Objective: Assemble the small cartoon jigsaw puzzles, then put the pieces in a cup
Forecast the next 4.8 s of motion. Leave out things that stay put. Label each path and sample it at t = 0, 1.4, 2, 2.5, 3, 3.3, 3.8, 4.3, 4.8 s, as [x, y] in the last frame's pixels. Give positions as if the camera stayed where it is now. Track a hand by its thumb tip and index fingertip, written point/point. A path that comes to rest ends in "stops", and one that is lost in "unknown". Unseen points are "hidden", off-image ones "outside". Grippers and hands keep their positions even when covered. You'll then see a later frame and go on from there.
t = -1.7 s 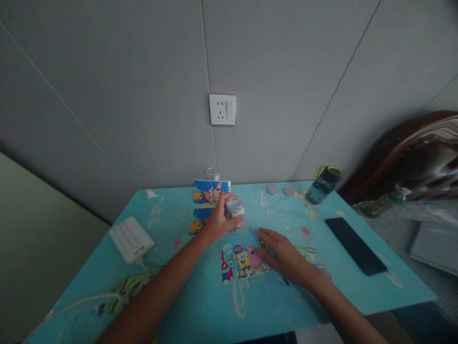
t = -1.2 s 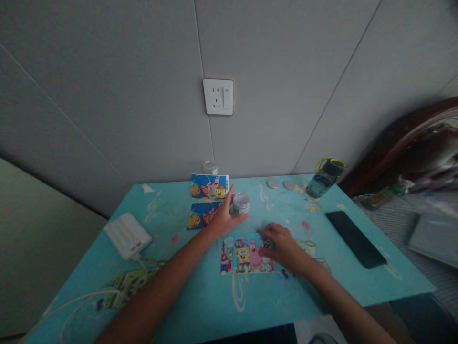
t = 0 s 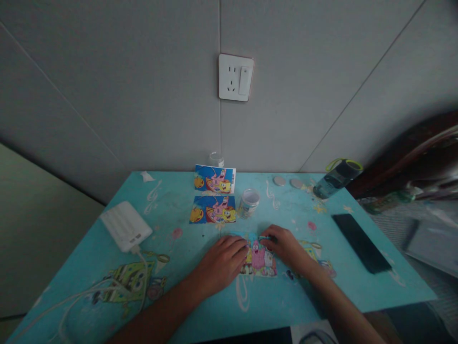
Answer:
SpongeBob and friends jigsaw puzzle pieces: [254, 257] [254, 257] [254, 257] [254, 257] [254, 257] [254, 257] [254, 257] [245, 258] [243, 257]
left hand: [245, 261]/[253, 252] [247, 251]/[247, 262] [235, 238]/[233, 248] [239, 241]/[238, 251] [236, 239]/[238, 249] [233, 242]/[237, 235] [233, 255]/[234, 232] [231, 250]/[235, 241] [232, 244]/[232, 245]
right hand: [262, 240]/[261, 242] [250, 244]/[249, 257] [262, 200]/[258, 200] [251, 194]/[245, 192] [238, 243]/[233, 244] [257, 192]/[249, 188] [252, 247]/[251, 233] [249, 244]/[246, 240] [252, 238]/[249, 241]

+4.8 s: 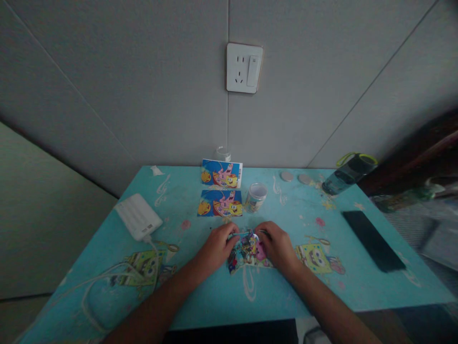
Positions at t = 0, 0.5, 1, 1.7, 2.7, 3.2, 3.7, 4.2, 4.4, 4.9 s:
SpongeBob and friends jigsaw puzzle pieces: [250, 249] [247, 245] [259, 247] [262, 247] [258, 246] [258, 246] [257, 247] [257, 249] [254, 252] [254, 252]
left hand: [239, 237]/[239, 238] [233, 228]/[239, 225] [251, 233]/[260, 231] [260, 235]/[260, 235] [259, 234]/[258, 238] [259, 234]/[259, 239] [260, 235]/[257, 242] [261, 237]/[257, 241] [258, 233]/[253, 239] [253, 228]/[248, 234]
right hand: [259, 232]/[255, 235] [263, 232]/[258, 232] [266, 226]/[264, 224] [263, 223]/[261, 221] [259, 227]/[257, 224] [260, 226]/[258, 225] [260, 224]/[258, 227] [263, 223]/[259, 228] [266, 221]/[266, 221] [261, 186]/[259, 190]

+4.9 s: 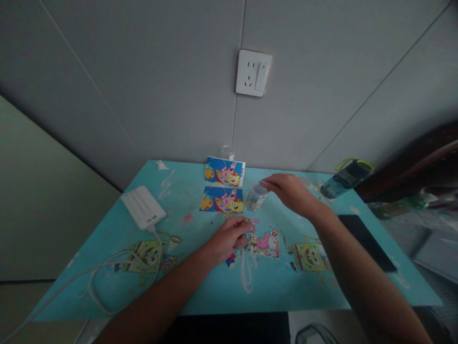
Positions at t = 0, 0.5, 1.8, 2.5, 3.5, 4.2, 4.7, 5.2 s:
SpongeBob and friends jigsaw puzzle pieces: [255, 244] [255, 244] [255, 244] [255, 244] [255, 244] [267, 240] stops
left hand: [254, 223]/[248, 229] [252, 219]/[247, 225] [237, 200]/[235, 206] [251, 188]/[249, 194] [271, 185]/[271, 188] [259, 245]/[265, 240] [255, 250]/[261, 244] [255, 252]/[256, 251]
right hand: [263, 184]/[261, 188] [257, 182]/[251, 181] [270, 184]/[266, 185] [253, 202]/[248, 194] [288, 225]/[281, 220] [271, 245]/[272, 228] [272, 244]/[271, 226] [268, 244]/[266, 227]

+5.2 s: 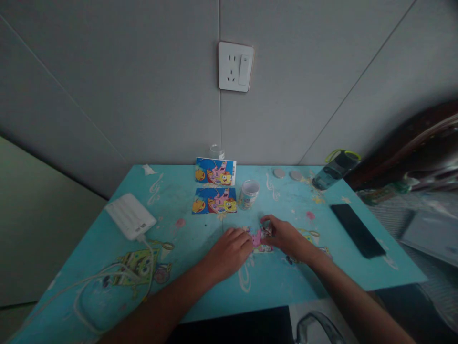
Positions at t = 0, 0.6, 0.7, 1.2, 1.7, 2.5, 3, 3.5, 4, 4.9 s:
SpongeBob and friends jigsaw puzzle pieces: [260, 238] [261, 244] [261, 244] [255, 236] [253, 235] [245, 236] [237, 247] [237, 247] [237, 247] [254, 246]
left hand: [251, 251]/[252, 250] [262, 257]/[258, 244] [262, 255]/[258, 244] [253, 245]/[256, 243] [251, 239]/[253, 242] [247, 226]/[248, 226] [236, 211]/[239, 215] [253, 183]/[255, 178] [257, 186]/[258, 192] [252, 235]/[257, 242]
right hand: [264, 241]/[261, 224] [269, 256]/[263, 233] [268, 254]/[263, 234] [261, 241]/[257, 236] [260, 234]/[259, 236] [247, 226]/[246, 229] [256, 181]/[250, 180] [268, 189]/[257, 187] [253, 248]/[245, 232] [262, 241]/[254, 229]

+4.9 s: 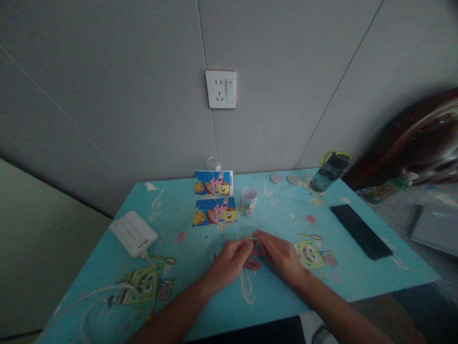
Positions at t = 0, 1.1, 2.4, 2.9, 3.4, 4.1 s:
SpongeBob and friends jigsaw puzzle pieces: [252, 255] [235, 253] [228, 260] [230, 259] [228, 257] [227, 263]
left hand: [252, 243]/[258, 250] [240, 236]/[239, 245] [224, 224]/[219, 226] [228, 229]/[223, 226] [233, 233]/[234, 232] [214, 224]/[215, 229]
right hand: [262, 249]/[253, 237] [253, 243]/[248, 234] [239, 262]/[235, 242] [251, 250]/[243, 245] [241, 251]/[234, 241] [241, 251]/[235, 238]

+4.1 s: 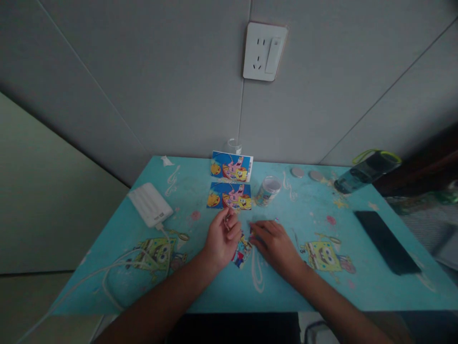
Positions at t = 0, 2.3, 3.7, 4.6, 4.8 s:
left hand: [231, 210]/[232, 214] [252, 170]/[258, 171] [241, 223]/[246, 218] [224, 251]/[232, 246] [224, 257]/[229, 253]
right hand: [253, 239]/[249, 226] [283, 218]/[277, 215] [276, 246]/[275, 222] [272, 238]/[271, 238] [270, 238]/[268, 237]

